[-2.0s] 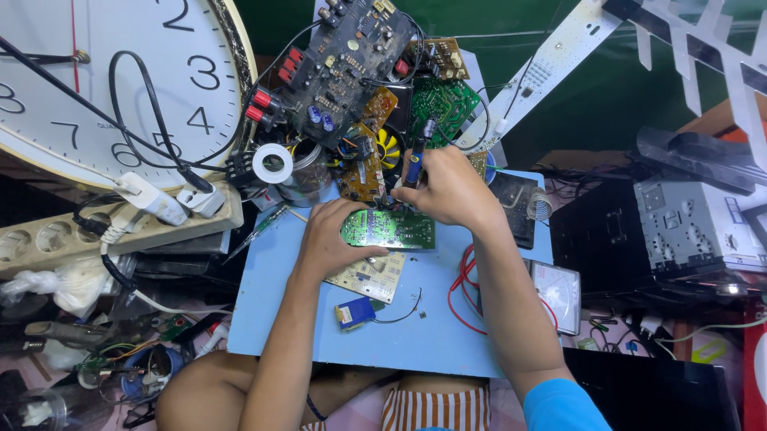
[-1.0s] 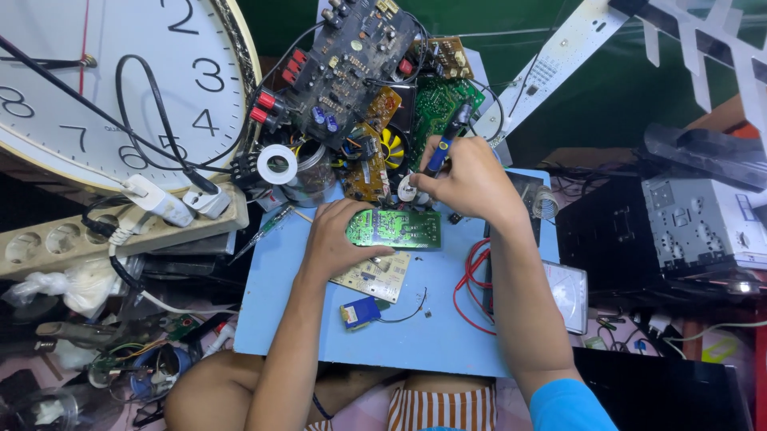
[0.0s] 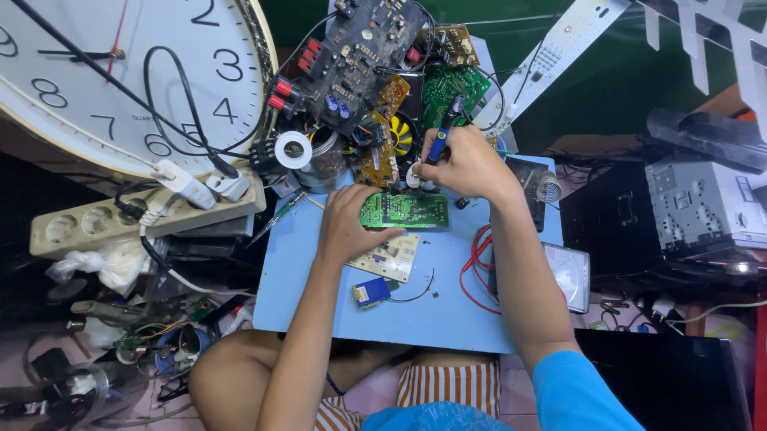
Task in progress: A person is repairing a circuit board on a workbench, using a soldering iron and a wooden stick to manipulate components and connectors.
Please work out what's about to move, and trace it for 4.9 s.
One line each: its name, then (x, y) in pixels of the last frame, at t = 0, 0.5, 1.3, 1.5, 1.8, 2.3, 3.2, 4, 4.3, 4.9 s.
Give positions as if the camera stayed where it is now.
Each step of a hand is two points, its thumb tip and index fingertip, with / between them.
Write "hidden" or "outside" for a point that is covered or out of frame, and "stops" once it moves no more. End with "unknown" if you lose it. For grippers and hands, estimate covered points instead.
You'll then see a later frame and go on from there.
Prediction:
blue soldering iron: (439, 144) (428, 137) (426, 128) (420, 133) (419, 134) (421, 132) (431, 126) (420, 134) (417, 137) (414, 139)
right hand: (421, 171)/(424, 170) (418, 169)/(423, 158) (415, 158)/(418, 148) (412, 163)/(415, 153) (411, 163)/(412, 151) (412, 162)/(415, 150) (419, 155)/(424, 144) (409, 163)/(415, 151) (406, 166)/(411, 154) (406, 166)/(409, 154)

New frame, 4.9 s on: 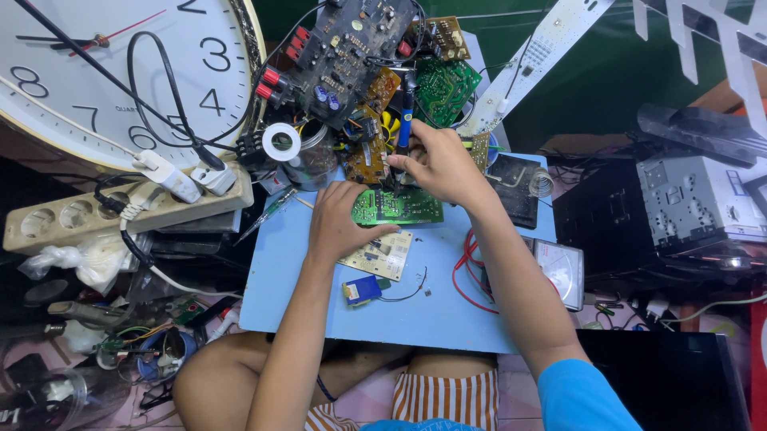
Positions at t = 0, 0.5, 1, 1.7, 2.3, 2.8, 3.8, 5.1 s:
blue soldering iron: (404, 132) (404, 134) (417, 120) (404, 133) (407, 129) (408, 134) (411, 127) (409, 128)
left hand: (398, 229)/(369, 192) (397, 230)/(368, 193) (397, 228)/(368, 191) (398, 229)/(369, 191) (396, 226)/(370, 188) (396, 222)/(370, 185) (382, 206)/(364, 193) (393, 225)/(367, 182)

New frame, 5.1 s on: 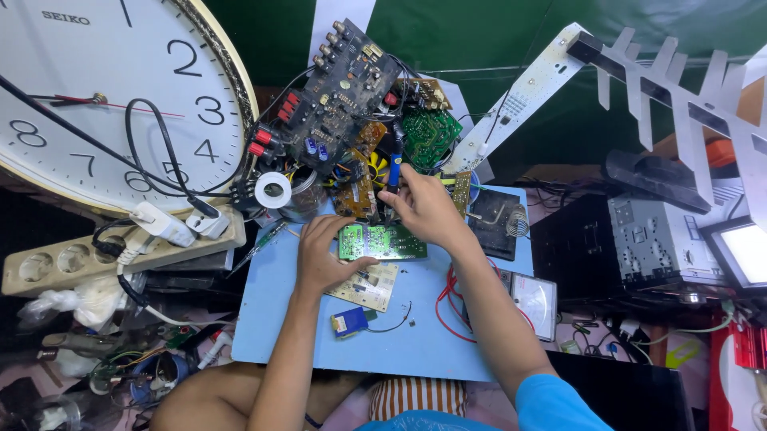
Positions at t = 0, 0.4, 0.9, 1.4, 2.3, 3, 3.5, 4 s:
blue soldering iron: (394, 172) (397, 171) (396, 173) (391, 179) (378, 183) (385, 178) (393, 186) (391, 185)
left hand: (379, 262)/(354, 220) (357, 231)/(349, 224) stops
right hand: (388, 199)/(391, 188) (388, 196)/(390, 184) (388, 201)/(390, 187) (383, 205)/(385, 195) (371, 216)/(381, 202) (377, 206)/(385, 195) (380, 216)/(389, 202) (381, 214)/(388, 200)

